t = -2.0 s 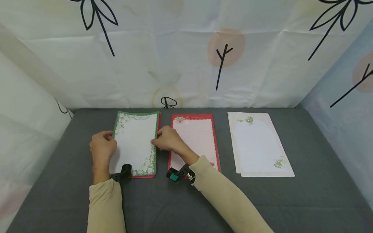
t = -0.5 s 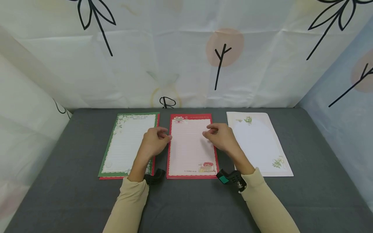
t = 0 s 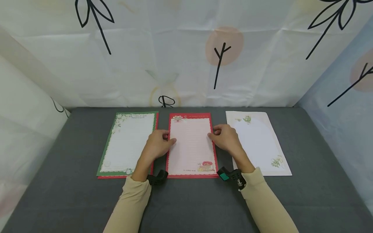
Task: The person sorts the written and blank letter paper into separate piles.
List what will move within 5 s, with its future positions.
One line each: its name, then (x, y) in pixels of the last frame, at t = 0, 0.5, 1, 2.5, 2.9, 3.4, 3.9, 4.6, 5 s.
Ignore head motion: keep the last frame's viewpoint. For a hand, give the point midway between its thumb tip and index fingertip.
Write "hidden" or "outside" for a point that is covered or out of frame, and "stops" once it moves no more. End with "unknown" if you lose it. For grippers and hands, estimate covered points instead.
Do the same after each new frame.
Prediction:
blank red-bordered letter paper: (191, 144) (191, 144) (193, 142) (255, 134) (256, 138) stops
left hand: (171, 137) (171, 137) (171, 133) (231, 125) (233, 135) (232, 134) (214, 130) (170, 128) (167, 132)
right hand: (211, 132) (209, 132) (209, 129) (276, 124) (276, 126) (274, 125) (257, 121) (220, 130) (212, 134)

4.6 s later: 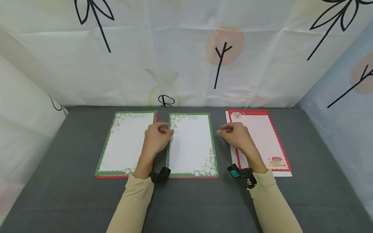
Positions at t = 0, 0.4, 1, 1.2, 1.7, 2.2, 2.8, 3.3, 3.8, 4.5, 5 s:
green floral-bordered letter paper: (192, 144) (191, 144) (191, 144) (191, 144) (190, 142) (165, 132) (130, 144) stops
left hand: (170, 128) (167, 132) (170, 134) (169, 133) (168, 131) (139, 124) (102, 134) (101, 139) (102, 138) (126, 127) (159, 129)
right hand: (220, 131) (212, 134) (209, 134) (209, 134) (208, 131) (187, 127) (152, 142) (150, 142) (150, 141) (173, 135) (203, 128)

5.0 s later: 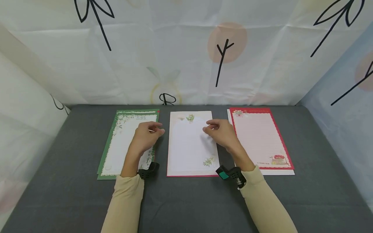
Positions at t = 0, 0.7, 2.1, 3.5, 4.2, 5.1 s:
white letter paper with leaf sprigs: (192, 142) (192, 142) (194, 140) (257, 132) (258, 144) (259, 144)
left hand: (161, 128) (170, 134) (171, 132) (232, 126) (234, 138) (227, 133)
right hand: (204, 127) (214, 130) (213, 129) (282, 121) (280, 132) (270, 127)

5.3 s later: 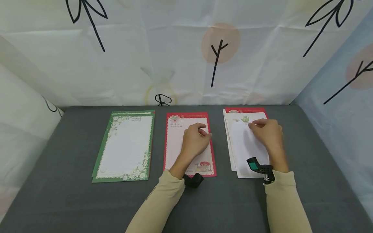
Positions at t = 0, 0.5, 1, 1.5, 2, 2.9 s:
red-bordered letter paper with writing: (189, 144) (189, 144) (189, 144) (186, 143) (155, 134) (126, 148)
left hand: (208, 130) (170, 130) (166, 136) (163, 132) (128, 124) (96, 139)
right hand: (252, 124) (215, 131) (208, 135) (203, 131) (177, 125) (148, 143)

